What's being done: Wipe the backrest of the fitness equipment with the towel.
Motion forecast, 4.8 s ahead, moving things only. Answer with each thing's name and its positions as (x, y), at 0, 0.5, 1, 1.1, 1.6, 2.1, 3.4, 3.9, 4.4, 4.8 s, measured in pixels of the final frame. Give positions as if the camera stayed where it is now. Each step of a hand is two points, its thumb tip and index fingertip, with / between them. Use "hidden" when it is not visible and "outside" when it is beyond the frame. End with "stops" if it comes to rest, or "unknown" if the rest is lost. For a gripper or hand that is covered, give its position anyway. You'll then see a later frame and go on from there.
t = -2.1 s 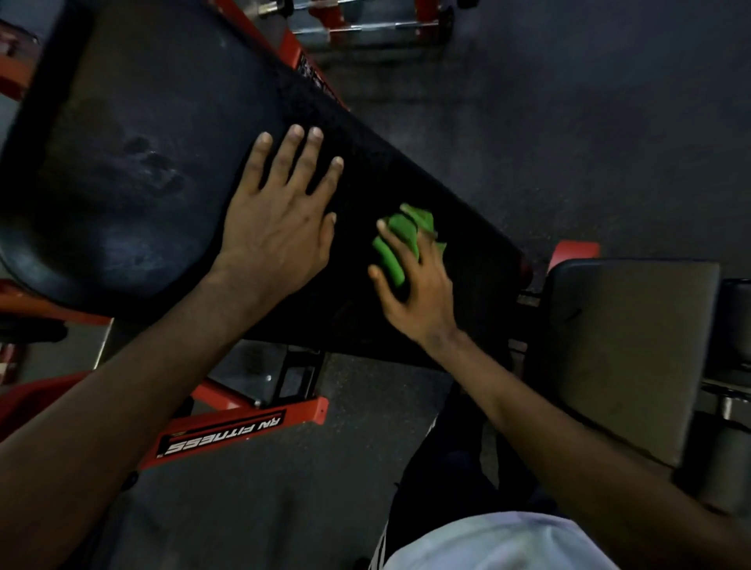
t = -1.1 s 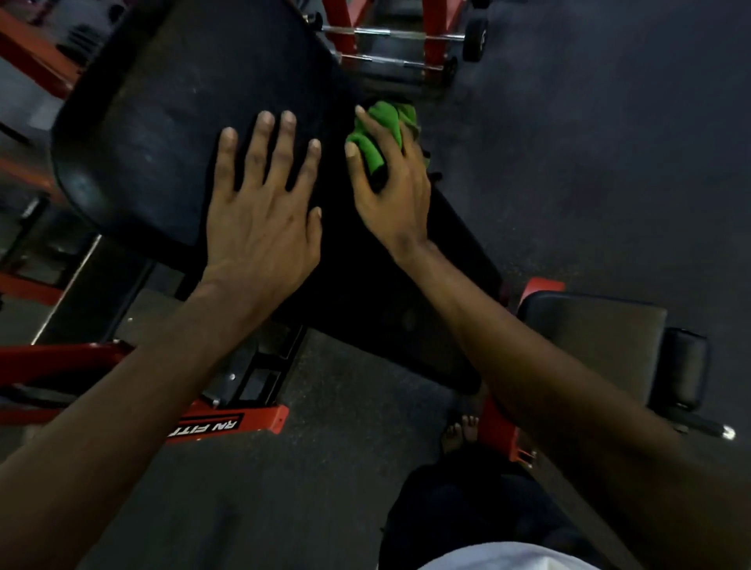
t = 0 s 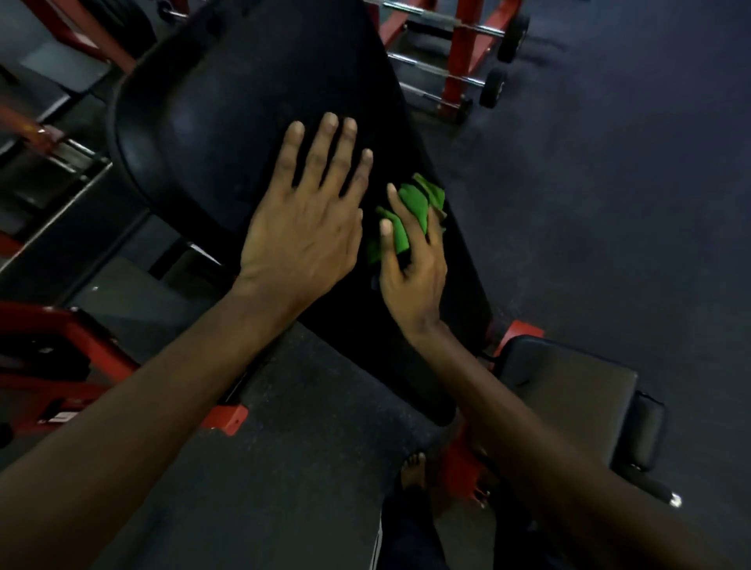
green towel with black trim: (410, 212) (414, 291) (411, 306) (414, 288) (431, 181) (454, 166) (406, 185) (386, 286) (415, 336) (406, 306)
left hand: (362, 204)/(366, 138) (364, 200)/(368, 139) (363, 198)/(369, 137) (364, 198)/(370, 138) (362, 198)/(368, 137) (359, 197)/(366, 138) (323, 192)/(323, 112) stops
right hand: (391, 225)/(398, 194) (385, 323)/(378, 288) (415, 338)/(378, 331) (409, 308)/(375, 290) (409, 191)/(402, 162) (437, 162)/(432, 142) (374, 205)/(360, 173) (355, 323)/(330, 306) (412, 376)/(385, 343) (387, 340)/(370, 305)

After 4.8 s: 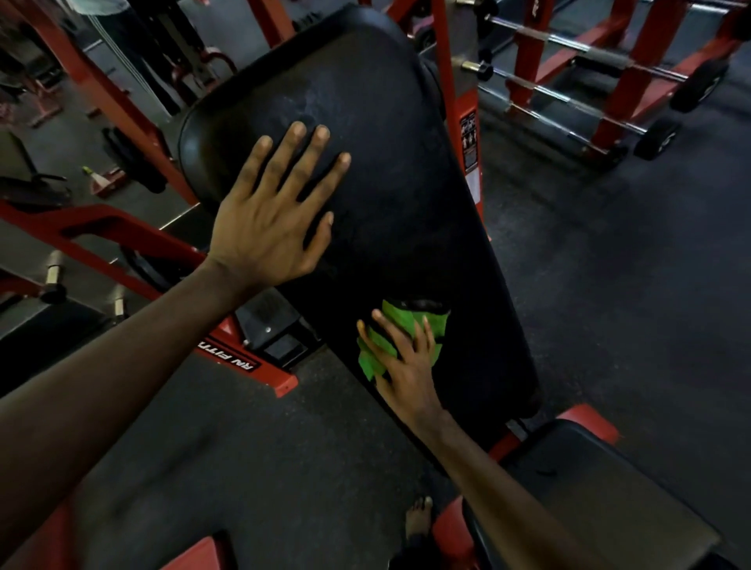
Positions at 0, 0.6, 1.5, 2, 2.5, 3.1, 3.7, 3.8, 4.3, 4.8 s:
green towel with black trim: (404, 333) (401, 354) (444, 237) (403, 187) (386, 194) (335, 206) (325, 38) (349, 45) outside (408, 38)
left hand: (327, 208)/(336, 147) (363, 298)/(381, 254) (313, 246)/(305, 186) (291, 222)/(277, 161) (274, 215)/(246, 148) (252, 214)/(235, 148) (273, 192)/(244, 118) (280, 180)/(254, 105) (302, 134)/(279, 57) (346, 109)/(341, 25)
right hand: (378, 358)/(364, 319) (368, 376)/(364, 337) (417, 237)/(422, 210) (370, 214)/(394, 161) (370, 213)/(340, 168) (311, 238)/(281, 195) (296, 64)/(290, 28) (335, 66)/(328, 33) (327, 15)/outside (391, 58)/(391, 33)

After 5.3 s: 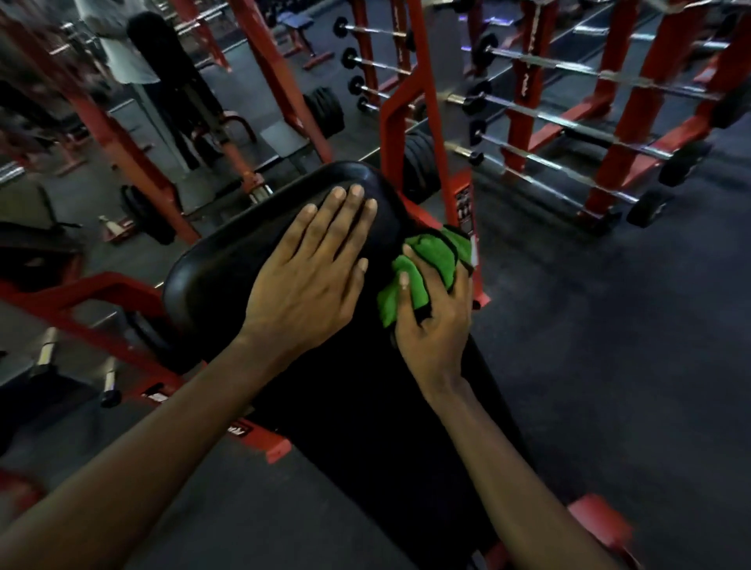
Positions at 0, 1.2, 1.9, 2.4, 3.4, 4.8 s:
green towel with black trim: (426, 266) (465, 317) (482, 338) (499, 372) (512, 401) (538, 459)
left hand: (360, 256)/(362, 194) (376, 280)/(380, 219) (384, 278)/(393, 223) (453, 328)/(453, 292) (483, 384)/(481, 353) (517, 443)/(512, 402)
right hand: (405, 264)/(405, 241) (450, 312)/(450, 289) (472, 338)/(470, 318) (492, 372)/(489, 352) (509, 403)/(505, 388) (546, 460)/(541, 454)

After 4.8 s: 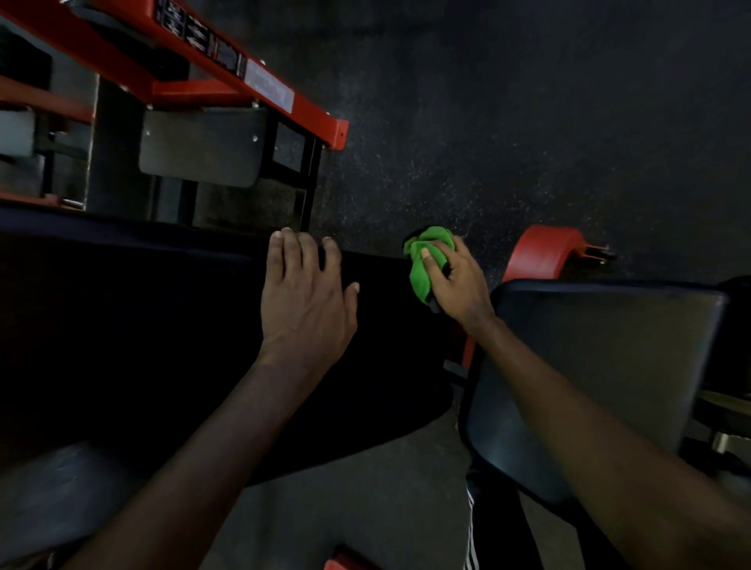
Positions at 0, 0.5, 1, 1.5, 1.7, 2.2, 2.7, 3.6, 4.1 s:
green towel with black trim: (427, 257) (443, 267) (400, 267) outside outside outside outside (33, 562) outside
left hand: (353, 277)/(322, 233) (364, 279)/(336, 232) (283, 275)/(243, 212) outside outside unknown
right hand: (431, 253)/(430, 249) (438, 253)/(437, 252) (384, 238)/(394, 234) outside unknown

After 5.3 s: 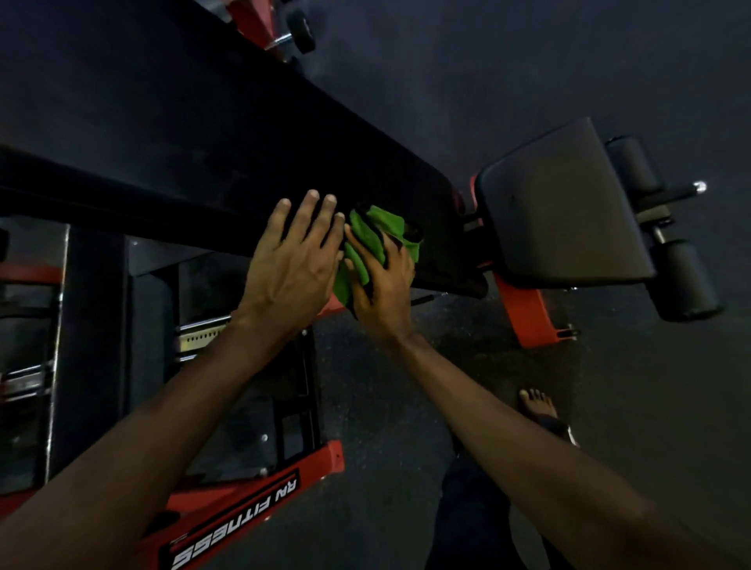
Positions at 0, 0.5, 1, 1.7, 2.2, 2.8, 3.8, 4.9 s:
green towel with black trim: (375, 243) (405, 258) (446, 267) (452, 266) (464, 266) (474, 283) (477, 288) (453, 316)
left hand: (336, 244)/(329, 204) (353, 242)/(345, 204) (387, 254)/(382, 223) (416, 267)/(418, 235) (427, 267)/(426, 234) (441, 269)/(440, 239) (443, 267)/(445, 235) (336, 291)/(335, 277)
right hand: (354, 259)/(355, 228) (387, 265)/(388, 239) (438, 267)/(440, 250) (447, 267)/(445, 254) (462, 264)/(460, 258) (484, 275)/(483, 280) (488, 273)/(491, 281) (440, 288)/(451, 288)

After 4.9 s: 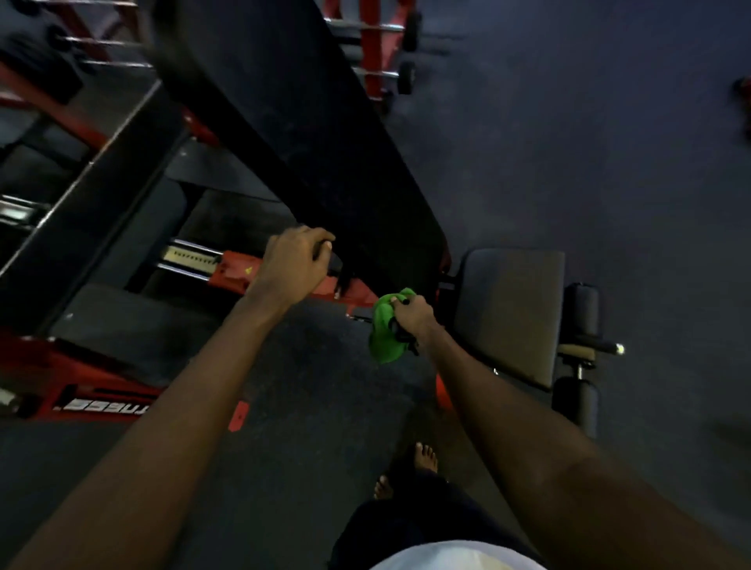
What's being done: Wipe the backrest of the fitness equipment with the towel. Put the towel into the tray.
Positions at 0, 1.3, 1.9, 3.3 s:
green towel with black trim: (390, 324) outside outside outside
left hand: (321, 246)/(325, 241) outside unknown
right hand: (390, 299)/(399, 306) outside outside outside

